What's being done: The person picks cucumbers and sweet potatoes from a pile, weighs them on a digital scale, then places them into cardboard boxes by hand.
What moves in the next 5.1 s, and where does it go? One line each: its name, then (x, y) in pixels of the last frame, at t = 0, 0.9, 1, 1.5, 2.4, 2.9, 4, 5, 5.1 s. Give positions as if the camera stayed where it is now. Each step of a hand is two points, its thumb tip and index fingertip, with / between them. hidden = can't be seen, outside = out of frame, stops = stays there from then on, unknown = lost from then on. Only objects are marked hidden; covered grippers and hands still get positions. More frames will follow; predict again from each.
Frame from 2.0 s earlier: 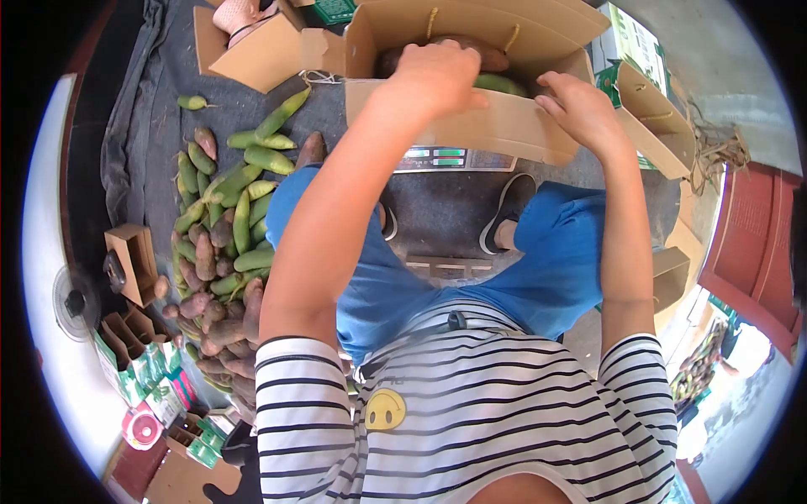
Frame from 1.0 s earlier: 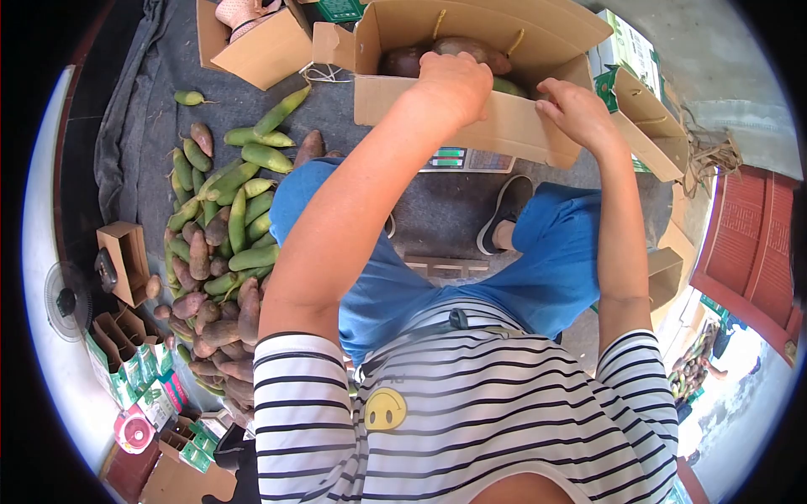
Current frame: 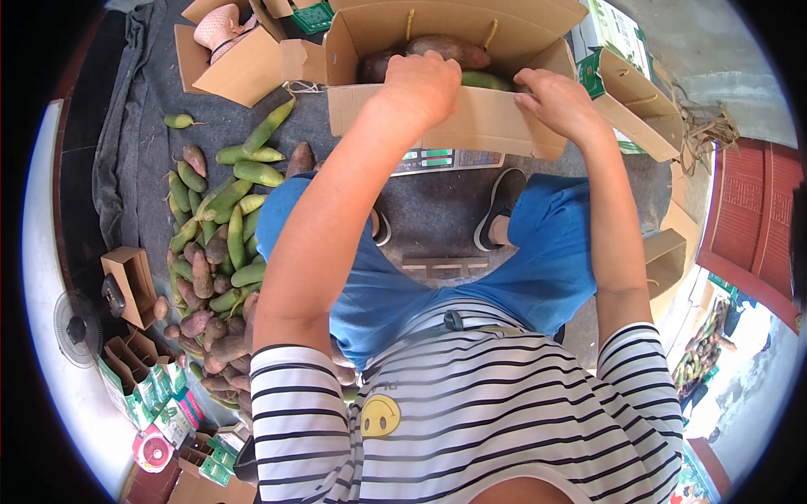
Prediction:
left hand: (451, 105)/(439, 74) (456, 103)/(445, 75) (458, 104)/(445, 74) (461, 104)/(446, 75) (457, 96)/(442, 68) (461, 98)/(447, 69) (468, 100)/(461, 67) (465, 116)/(463, 77) (462, 114)/(460, 75)
right hand: (523, 96)/(526, 83) (521, 96)/(526, 83) (522, 96)/(525, 82) (521, 97)/(525, 82) (581, 462)/(536, 485) (627, 448)/(594, 472) (681, 174)/(667, 165) (625, 108)/(617, 118) (627, 136)/(625, 143)

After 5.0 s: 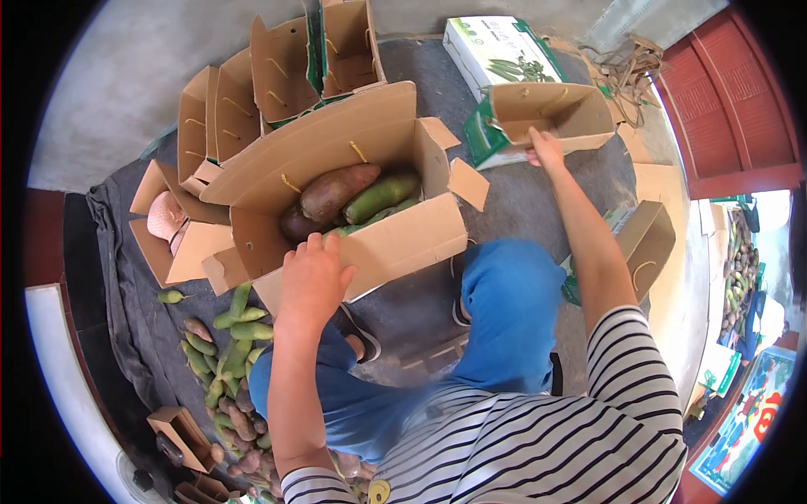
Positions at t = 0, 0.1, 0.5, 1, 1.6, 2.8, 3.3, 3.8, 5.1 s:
cardboard produce box with open flaps: (343, 202) (340, 202) (340, 205) (340, 209) (342, 205) (550, 178) (605, 237) (615, 235) (615, 235)
green and brown cardboard box: (542, 122) (545, 129) (536, 140) (443, 75) (422, 59) stops
green cardboard box with yellow handles: (637, 252) (637, 252) (637, 252) (637, 252) (637, 252) (637, 252) (637, 252) (663, 282) (393, 219)
left hand: (349, 271)/(332, 237) (345, 271)/(328, 237) (346, 276)/(332, 246) (329, 264)/(318, 248) (273, 242)/(250, 229) (482, 187)/(477, 192) (561, 247)/(553, 237) (469, 251)/(463, 241) (258, 211)/(265, 194)
right hand: (529, 127)/(529, 139) (545, 152)/(549, 158) (580, 196)/(578, 187) (474, 102)/(467, 92) (431, 162)/(446, 145) (638, 171)/(643, 172) (661, 207)/(664, 202) (608, 308)/(614, 304) (396, 158)/(409, 158)

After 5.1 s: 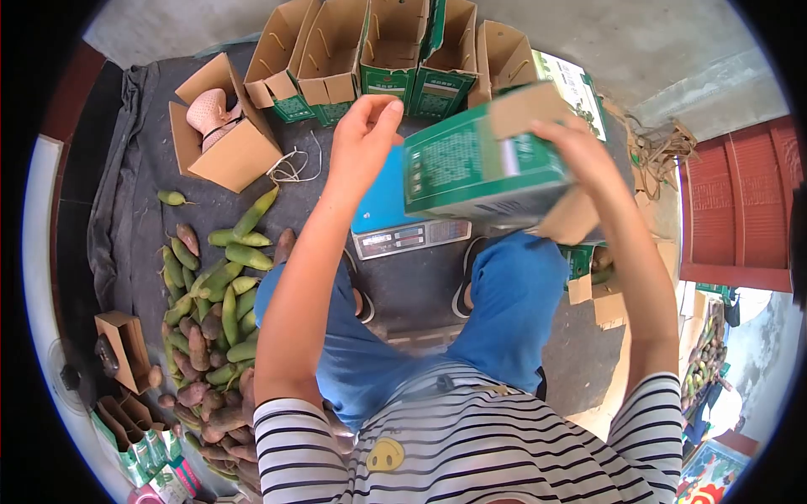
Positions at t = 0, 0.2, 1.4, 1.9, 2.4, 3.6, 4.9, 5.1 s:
cardboard produce box with open flaps: (603, 271) (603, 271) (612, 268) (603, 312) (606, 331) stops
green cardboard box with yellow handles: (498, 164) (481, 135) (450, 147) (447, 136) (427, 150) (374, 169) (380, 165) (381, 169)
left hand: (398, 106)/(396, 101) (383, 103)/(385, 119) (409, 183)/(414, 169) (404, 187)/(403, 177) (393, 193)/(400, 186) (293, 389)/(278, 382) (398, 175)/(382, 161) (330, 254)/(314, 234)
right hand: (531, 119)/(527, 126) (388, 132)/(393, 140) (613, 295)/(609, 301) (604, 343)/(602, 349) (694, 241)/(703, 216) (448, 189)/(432, 166) (438, 195)/(428, 188) (437, 197)/(427, 190)

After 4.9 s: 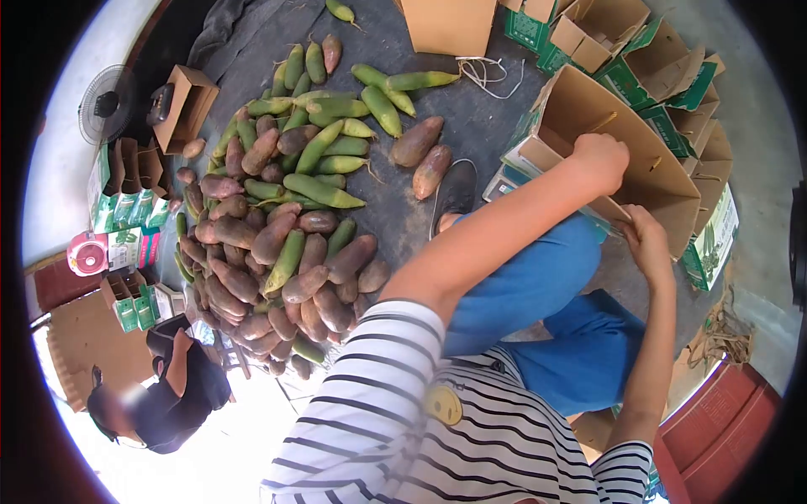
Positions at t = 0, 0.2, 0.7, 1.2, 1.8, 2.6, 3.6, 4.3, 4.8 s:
green cardboard box with yellow handles: (612, 157) (611, 162) (614, 161) (631, 173) (623, 164) (596, 153) (633, 182) (632, 183) (632, 176)
brownish sweet potato: (305, 283) (305, 283) (314, 278) (377, 208) hidden hidden hidden hidden hidden
long purple sweet potato: (274, 237) (274, 237) (274, 237) (274, 237) (274, 237) (276, 232) (363, 169) (626, 171) (606, 188)
left hand: (617, 180)/(612, 155) (532, 190)/(533, 159) (317, 298)/(305, 272) (378, 222)/(355, 193) (622, 176)/(625, 140) (273, 259)/(252, 232) (366, 191)/(344, 174) (622, 179)/(623, 147) (388, 211)/(390, 190)

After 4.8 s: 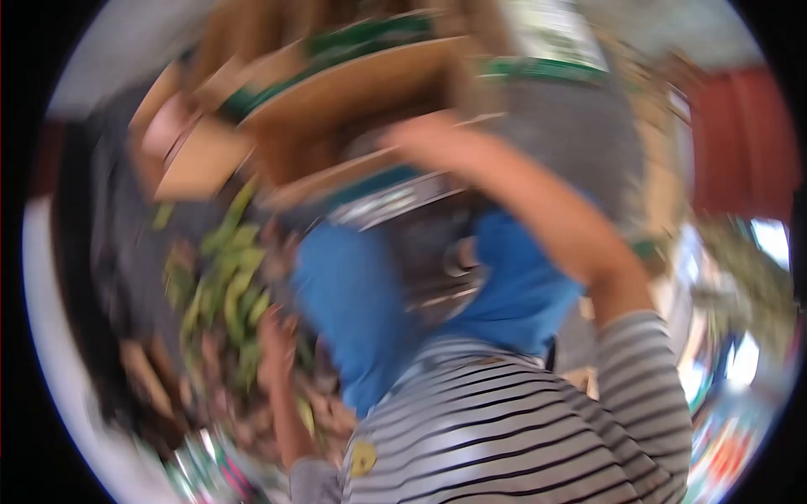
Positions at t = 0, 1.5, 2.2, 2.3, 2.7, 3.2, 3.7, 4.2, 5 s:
green cardboard box with yellow handles: (366, 116) (374, 123) (386, 121) (386, 121) (359, 121) (321, 149) (323, 141) (346, 127) (324, 136)
thick green cucumber: hidden (229, 364) (295, 119) (308, 121) (336, 129) stops
large dark purple sweet potato: (325, 360) (325, 360) (325, 360) (325, 360) (325, 360) (325, 360) (330, 353) (267, 283) (429, 122)
left hand: (291, 320)/(279, 307) (243, 358)/(218, 367) (316, 137)/(298, 98) (328, 137)/(315, 92) (236, 219)/(223, 204) (322, 383)/(302, 379) (339, 374)/(315, 368) (264, 330)/(256, 310) (296, 312)/(281, 305)
right hand: (401, 153)/(393, 153) (396, 160)/(390, 151) (395, 152)/(387, 150) (396, 153)/(388, 151) (401, 155)/(397, 149) (377, 172)/(370, 148) (379, 171)/(372, 145) (398, 161)/(390, 143) (390, 166)/(387, 155)

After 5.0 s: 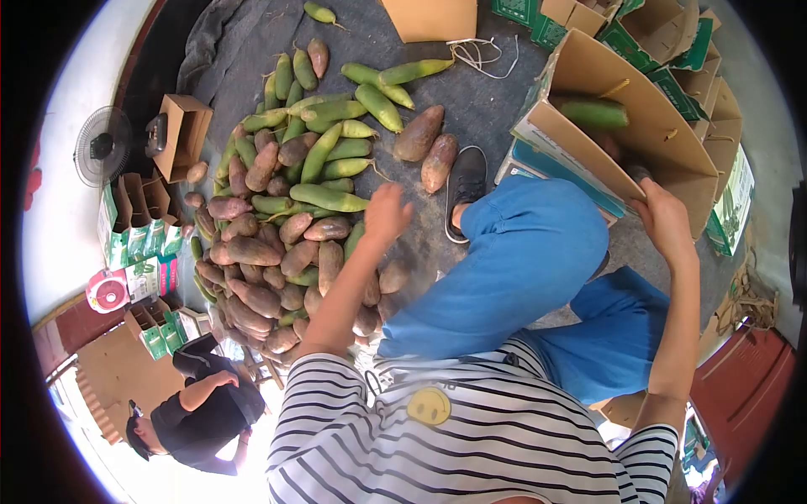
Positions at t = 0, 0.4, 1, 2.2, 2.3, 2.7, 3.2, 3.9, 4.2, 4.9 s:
green cardboard box with yellow handles: (618, 126) (602, 118) (630, 128) (638, 138) (638, 134) (625, 123) (642, 131) (659, 157) (662, 168) (653, 158)
long tapered green cucumber: (328, 198) (333, 196) (375, 205) (620, 153) stops
mottled reddish sweet potato: (439, 163) (439, 163) (439, 163) (439, 163) (439, 163) (439, 160) (441, 173) (645, 147) (647, 166) (647, 166)
left hand: (408, 208)/(400, 189) (336, 200)/(338, 182) (365, 222)/(359, 200) (404, 164)/(394, 152) (406, 186)/(396, 175) (446, 185)/(418, 160) (448, 174)/(441, 174) (653, 161)/(674, 113) (717, 191)/(733, 144) (662, 137)/(655, 104)
right hand: (639, 203)/(647, 195) (638, 198)/(645, 188) (642, 203)/(649, 195) (644, 212)/(650, 201) (645, 210)/(653, 196) (639, 205)/(649, 188) (644, 210)/(656, 196) (659, 223)/(659, 212) (658, 218)/(657, 211) (692, 211)/(694, 199)

